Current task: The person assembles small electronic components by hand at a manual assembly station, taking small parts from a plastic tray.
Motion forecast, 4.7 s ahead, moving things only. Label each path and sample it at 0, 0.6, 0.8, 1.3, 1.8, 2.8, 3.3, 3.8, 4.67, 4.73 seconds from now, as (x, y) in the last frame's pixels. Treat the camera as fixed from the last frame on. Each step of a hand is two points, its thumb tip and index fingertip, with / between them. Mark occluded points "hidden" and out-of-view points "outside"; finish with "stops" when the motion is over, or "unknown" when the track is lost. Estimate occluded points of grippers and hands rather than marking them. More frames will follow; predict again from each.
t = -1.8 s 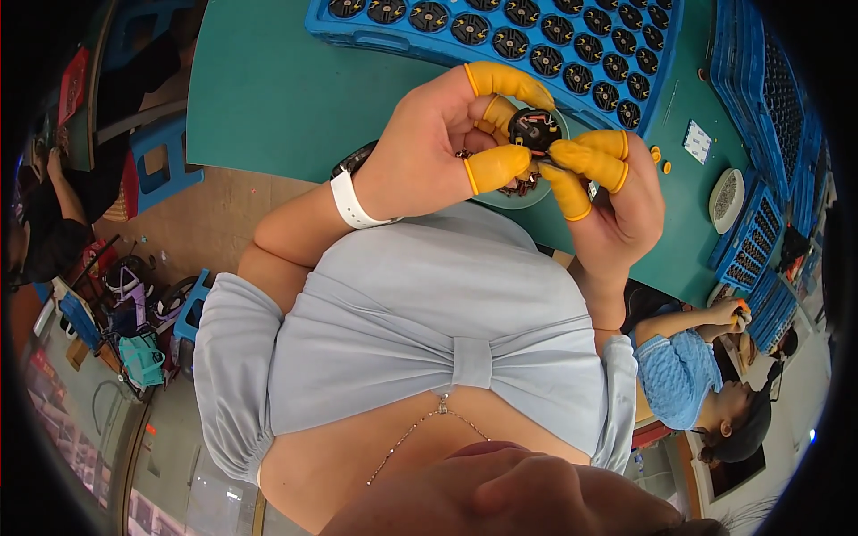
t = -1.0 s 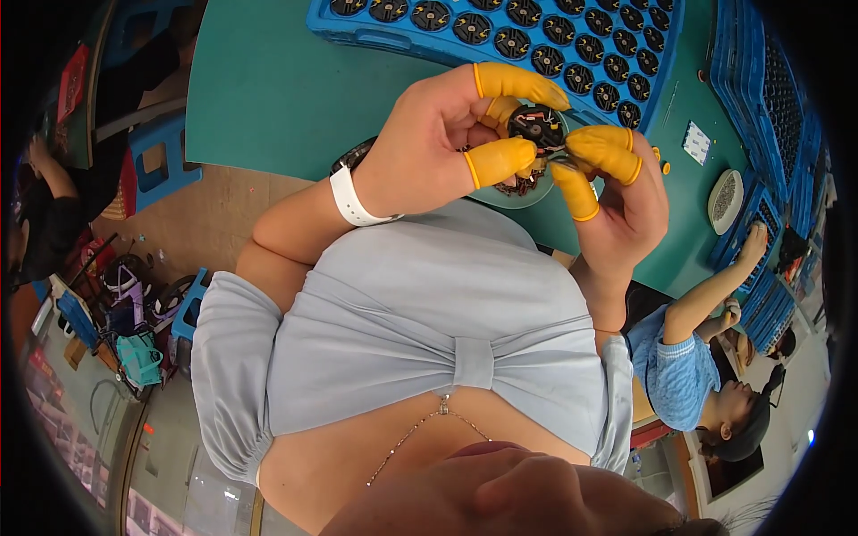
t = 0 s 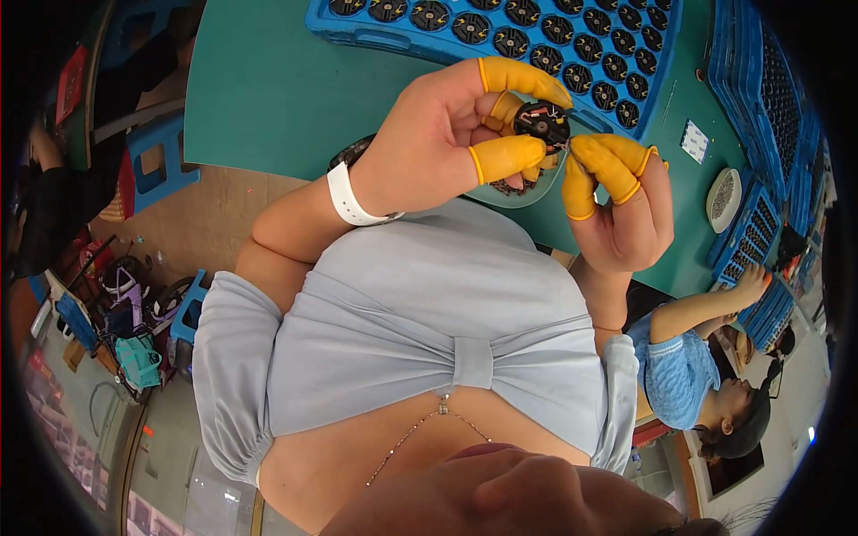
round black plastic motor end cap: (542, 126) (547, 129) (549, 134) (556, 145) (552, 138) (549, 132) (543, 125) (540, 110) hidden hidden
small copper coil with wire leads: (558, 146) (561, 152) (564, 157) (570, 168) hidden hidden hidden hidden hidden hidden
left hand: (529, 154)/(555, 98) (539, 153)/(565, 100) (540, 157)/(568, 106) (544, 169)/(579, 123) (542, 166)/(568, 119) (538, 159)/(561, 115) (536, 149)/(555, 105) (537, 134)/(546, 84) outside outside
right hand: (573, 153)/(590, 139) (574, 161)/(591, 146) (570, 163)/(587, 146) (578, 179)/(596, 144) (576, 157)/(588, 126) (565, 158)/(584, 132) (572, 147)/(580, 117) (563, 145)/(579, 116) (504, 164)/(509, 140) (496, 163)/(504, 138)

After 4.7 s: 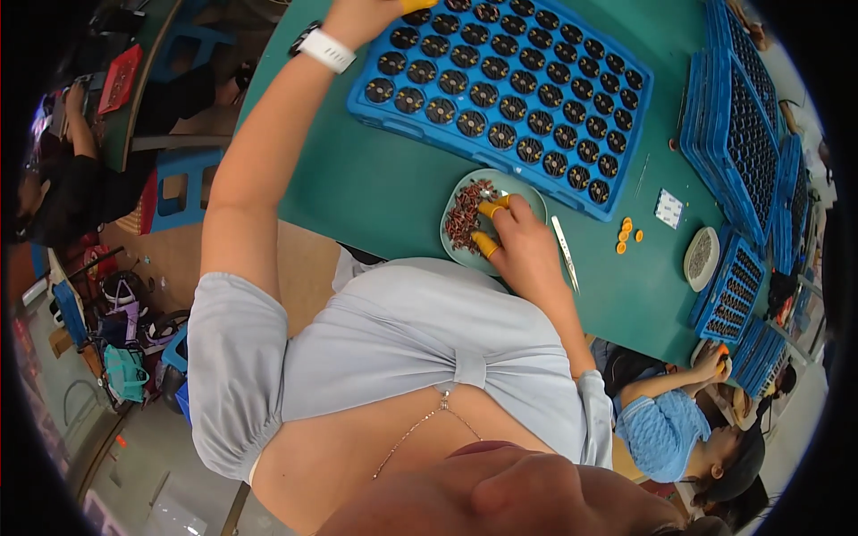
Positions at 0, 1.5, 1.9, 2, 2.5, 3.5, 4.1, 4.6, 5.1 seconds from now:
round black plastic motor end cap: hidden hidden (484, 134) (491, 171) (517, 204) (524, 223) (524, 215) (525, 212) (524, 207)
small copper coil with wire leads: hidden hidden (516, 204) (517, 201) (531, 223) (521, 243) (528, 237) (534, 233) (533, 229)
left hand: (427, 4)/outside (428, 11)/(410, 2) (476, 128)/(495, 108) (486, 166)/(505, 153) (500, 222)/(525, 181) (503, 249)/(526, 202) (511, 240)/(536, 192) (515, 227)/(537, 189) (516, 223)/(537, 178)
right hand: (486, 237)/(493, 216) (511, 218)/(505, 201) (529, 216)/(522, 195) (534, 211)/(527, 194) (534, 231)/(543, 217) (524, 253)/(535, 227) (531, 250)/(539, 221) (541, 237)/(553, 221) (537, 237)/(550, 222)

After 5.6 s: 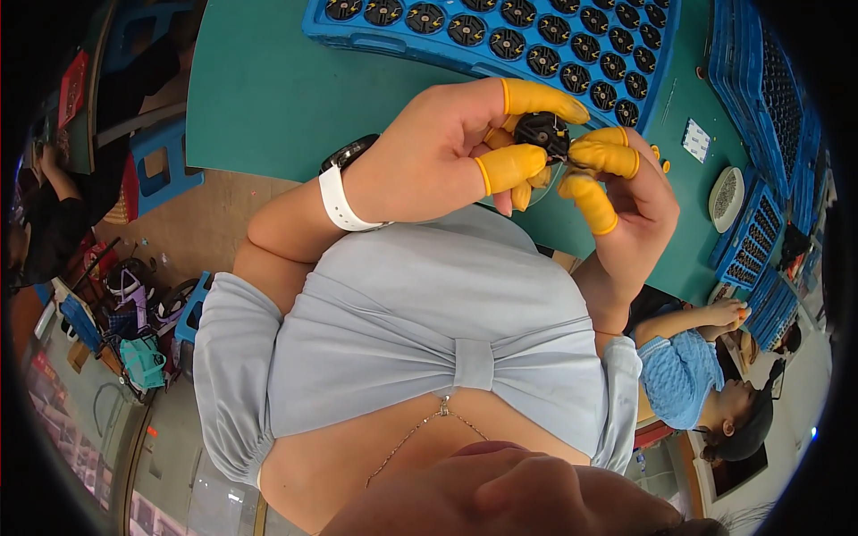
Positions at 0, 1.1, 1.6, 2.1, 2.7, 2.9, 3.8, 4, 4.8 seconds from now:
round black plastic motor end cap: (542, 137) (547, 143) (540, 127) (550, 133) (546, 134) (539, 127) (536, 130) (533, 127) (501, 111)
left hand: (543, 163)/(578, 115) (550, 165)/(582, 130) (543, 151)/(576, 111) (542, 160)/(574, 111) (538, 163)/(571, 114) (532, 156)/(563, 110) (533, 161)/(561, 115) (532, 159)/(558, 110) (516, 151)/(505, 77)
right hand: (564, 176)/(581, 153) (561, 174)/(583, 161) (559, 157)/(573, 138) (580, 156)/(590, 128) (564, 161)/(579, 133) (553, 157)/(573, 131) (571, 156)/(578, 124) (555, 153)/(574, 120) (497, 173)/(502, 150)

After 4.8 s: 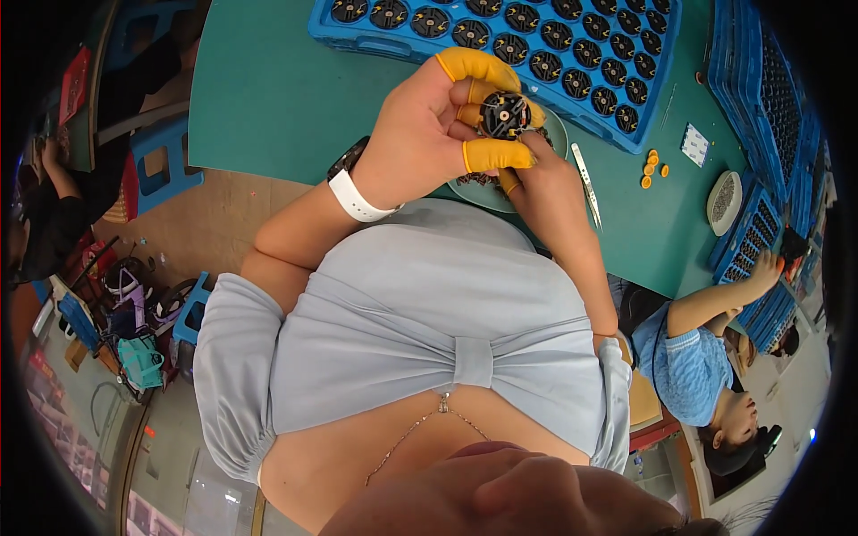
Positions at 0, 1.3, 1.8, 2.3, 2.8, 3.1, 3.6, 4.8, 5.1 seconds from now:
round black plastic motor end cap: (505, 115) (475, 83) (509, 109) (537, 138) (541, 143) (541, 142) (549, 141) (537, 141) (538, 140)
small copper coil with wire leads: hidden (524, 128) (560, 145) (572, 168) (549, 168) (543, 166) (546, 161) (551, 162) (555, 161)
left hand: (520, 155)/(510, 83) (495, 125)/(502, 58) (496, 117)/(515, 73) (521, 167)/(549, 103) (526, 178)/(554, 110) (525, 180)/(550, 111) (529, 174)/(557, 114) (535, 173)/(551, 108) (529, 166)/(554, 113)
right hand: (499, 176)/(504, 153) (548, 149)/(532, 130) (567, 157)/(566, 132) (570, 183)/(580, 157) (549, 182)/(564, 157) (550, 180)/(561, 154) (557, 183)/(568, 152) (560, 170)/(576, 156) (557, 168)/(575, 154)

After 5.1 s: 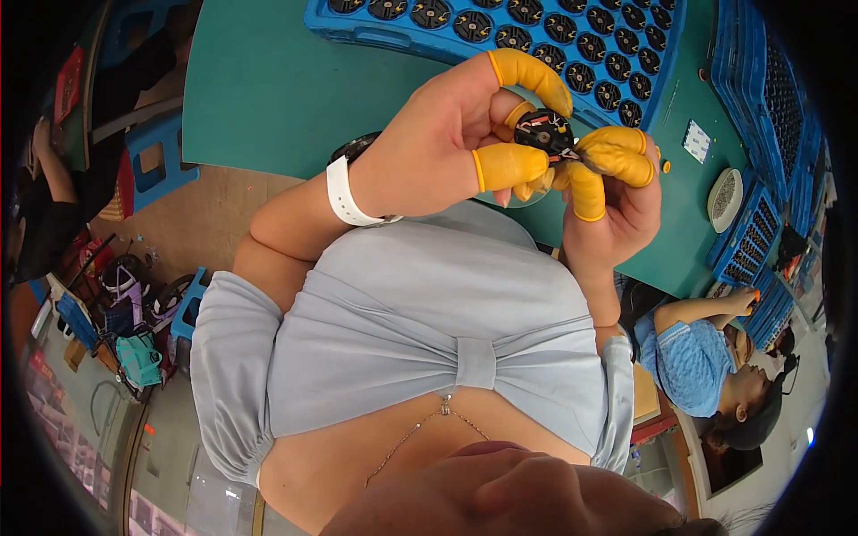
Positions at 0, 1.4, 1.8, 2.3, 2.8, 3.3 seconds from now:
round black plastic motor end cap: (543, 135) (553, 141) (555, 133) (556, 123) (550, 116) (557, 125)
left hand: (533, 162)/(560, 108) (541, 174)/(569, 114) (538, 168)/(563, 102) (542, 155)/(561, 90) (541, 148)/(556, 86) (541, 152)/(564, 97)
right hand: (561, 164)/(580, 150) (579, 162)/(585, 132) (577, 162)/(589, 120) (583, 149)/(591, 113) (578, 142)/(592, 108) (585, 150)/(596, 111)

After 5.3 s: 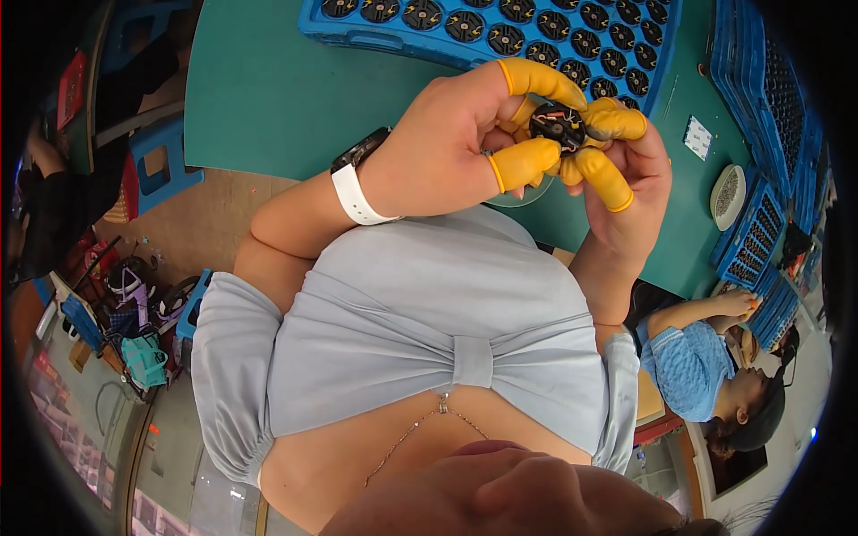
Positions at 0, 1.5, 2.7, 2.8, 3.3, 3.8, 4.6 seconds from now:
round black plastic motor end cap: (556, 129) (554, 137) (560, 140) (558, 137) (566, 142) (567, 145) (520, 82)
left hand: (544, 156)/(568, 99) (533, 168)/(558, 102) (534, 169)/(558, 110) (536, 169)/(559, 108) (538, 172)/(563, 114) (542, 175)/(566, 114) (510, 114)/(516, 47)
right hand: (586, 164)/(599, 119) (581, 167)/(596, 123) (574, 170)/(593, 113) (577, 171)/(596, 113) (579, 170)/(599, 112) (580, 170)/(601, 120) (555, 141)/(567, 93)

